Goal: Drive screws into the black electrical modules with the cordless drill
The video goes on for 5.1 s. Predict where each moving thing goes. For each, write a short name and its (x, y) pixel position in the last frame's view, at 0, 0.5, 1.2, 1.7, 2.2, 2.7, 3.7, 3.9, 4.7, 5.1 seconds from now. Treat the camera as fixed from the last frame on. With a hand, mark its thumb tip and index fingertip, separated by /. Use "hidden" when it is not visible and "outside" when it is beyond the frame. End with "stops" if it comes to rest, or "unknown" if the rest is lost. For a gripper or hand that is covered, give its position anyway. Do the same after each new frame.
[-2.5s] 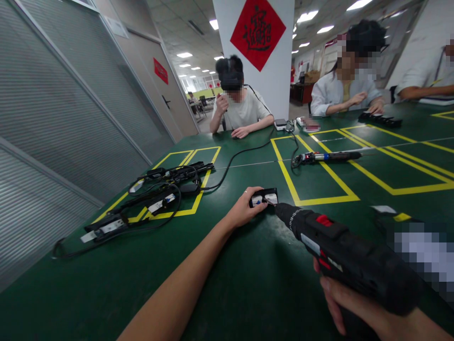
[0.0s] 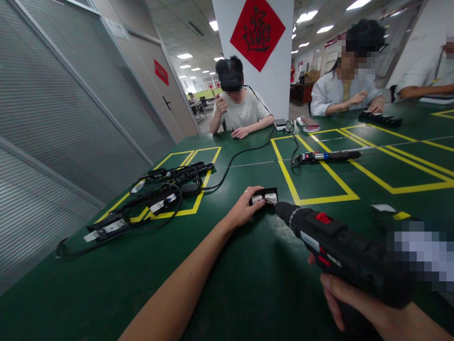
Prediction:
right hand: (314, 277)/(307, 264) (317, 281)/(310, 268) (317, 279)/(310, 267) (320, 275)/(324, 293) (319, 271)/(346, 320) (321, 269)/(342, 314) (318, 267)/(343, 314) (317, 267)/(346, 314) (317, 271)/(311, 264) (317, 275)/(325, 293)

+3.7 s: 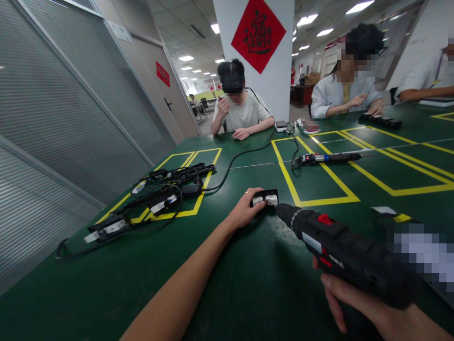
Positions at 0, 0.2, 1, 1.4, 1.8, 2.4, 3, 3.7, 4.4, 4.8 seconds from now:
black and red cordless drill: (344, 253) (345, 253) (344, 254) (346, 256) (346, 261) (345, 265) (345, 265) (345, 262) stops
right hand: (320, 269)/(344, 316) (318, 269)/(348, 316) (319, 273)/(313, 266) (318, 277)/(326, 295) (319, 287)/(311, 276) (320, 293)/(311, 286) (319, 292)/(310, 285) (318, 286)/(314, 282) (318, 285)/(311, 282) (315, 291)/(312, 291)

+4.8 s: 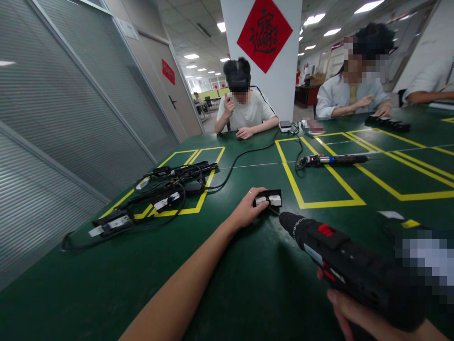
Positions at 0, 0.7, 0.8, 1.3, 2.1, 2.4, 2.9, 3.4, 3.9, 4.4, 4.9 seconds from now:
black and red cordless drill: (348, 267) (348, 267) (347, 267) (347, 267) (345, 265) (345, 265) (346, 265) (347, 265) (346, 263) (348, 263) (346, 257)
right hand: (319, 295)/(315, 295) (316, 291)/(308, 281) (317, 290)/(309, 280) (317, 288)/(310, 280) (319, 287)/(313, 282) (319, 285)/(318, 284) (317, 287)/(313, 283) (321, 285)/(317, 279) (319, 285)/(317, 281) (321, 287)/(314, 278) (318, 275)/(316, 268)

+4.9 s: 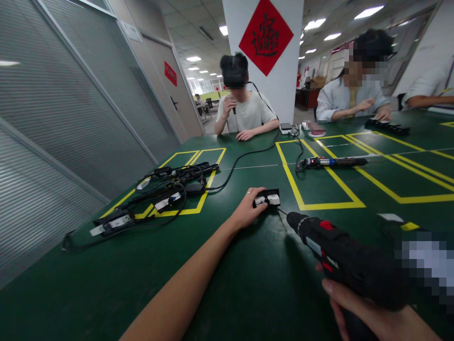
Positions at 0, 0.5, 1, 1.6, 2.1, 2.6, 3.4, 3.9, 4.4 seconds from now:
black and red cordless drill: (346, 259) (344, 253) (323, 251) (300, 274) stops
small black plastic clip: hidden hidden hidden hidden hidden (195, 218) (175, 233) (158, 245) (158, 245)
left hand: (267, 204)/(268, 190) (273, 213)/(271, 189) (268, 208)/(272, 198) (270, 210)/(272, 199) (263, 206)/(266, 194) (195, 225)/(204, 212) (159, 246)/(177, 226) unknown
right hand: (318, 276)/(316, 269) (315, 267)/(313, 253) (321, 274)/(315, 237) (305, 255)/(311, 232) (276, 200)/(276, 189) (278, 202)/(279, 193) (275, 203)/(276, 193) (274, 205)/(272, 196) (270, 203)/(269, 194)

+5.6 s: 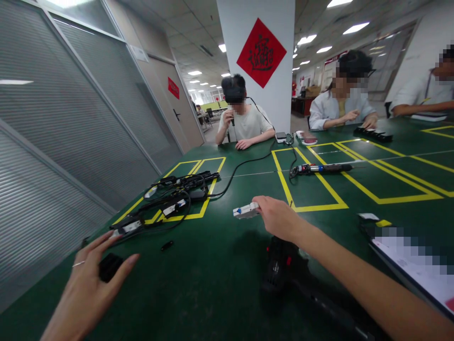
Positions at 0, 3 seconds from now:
right hand: (255, 216)/(252, 207) (157, 261)/(158, 250)

